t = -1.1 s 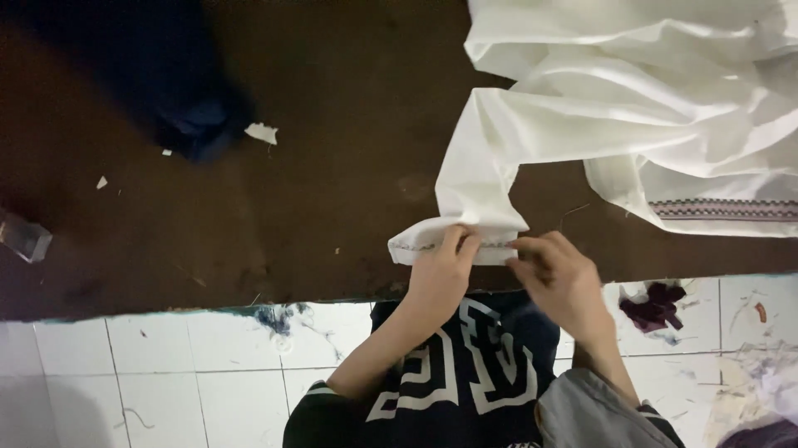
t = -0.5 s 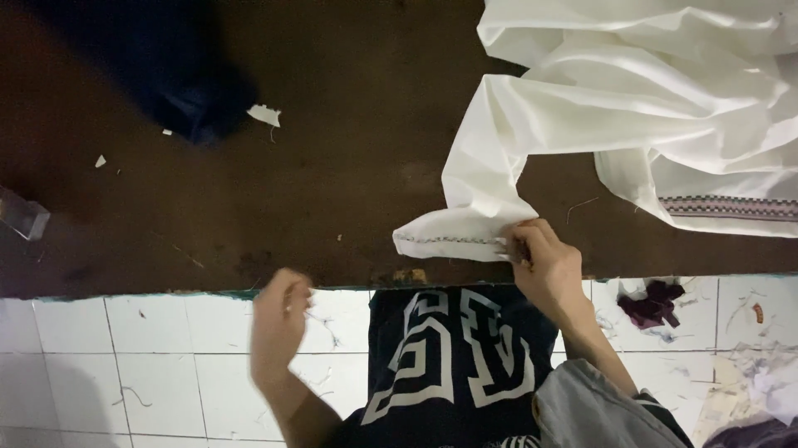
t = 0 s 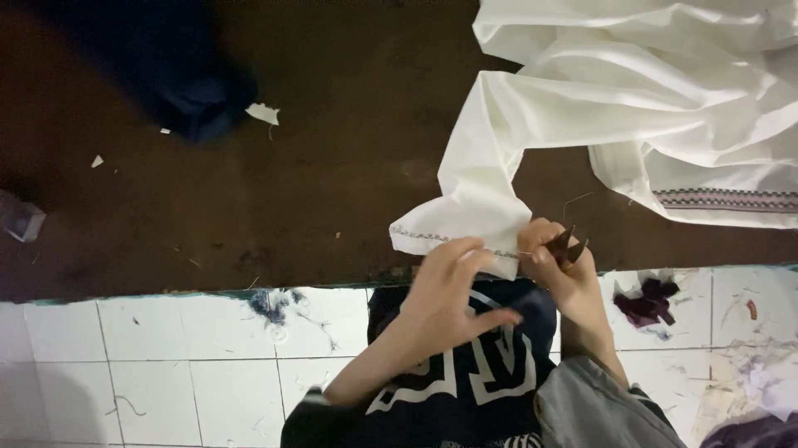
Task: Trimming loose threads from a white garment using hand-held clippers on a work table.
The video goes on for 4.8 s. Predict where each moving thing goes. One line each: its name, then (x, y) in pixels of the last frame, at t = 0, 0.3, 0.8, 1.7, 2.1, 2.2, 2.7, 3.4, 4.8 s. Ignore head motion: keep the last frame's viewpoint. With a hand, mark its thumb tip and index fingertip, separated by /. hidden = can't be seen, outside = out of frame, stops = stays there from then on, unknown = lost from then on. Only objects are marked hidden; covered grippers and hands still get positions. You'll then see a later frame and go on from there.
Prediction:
thread clippers: (564, 248) (559, 248) (537, 249) (492, 249) (486, 246) (487, 247) (496, 249) (486, 251) (581, 289)
left hand: (512, 303)/(488, 251) (502, 265)/(497, 265) (351, 229)/(353, 224) (433, 280)/(420, 272) (409, 278)/(413, 264) (410, 283)/(416, 271) (414, 285)/(416, 261) (436, 289)/(429, 264) (350, 218)/(352, 180)
right hand: (533, 243)/(526, 250) (525, 253)/(516, 262) (568, 263)/(563, 252) (453, 251)/(449, 248) (448, 251)/(450, 249) (449, 250)/(452, 248) (459, 250)/(464, 246) (452, 254)/(454, 252) (563, 292)/(568, 292)

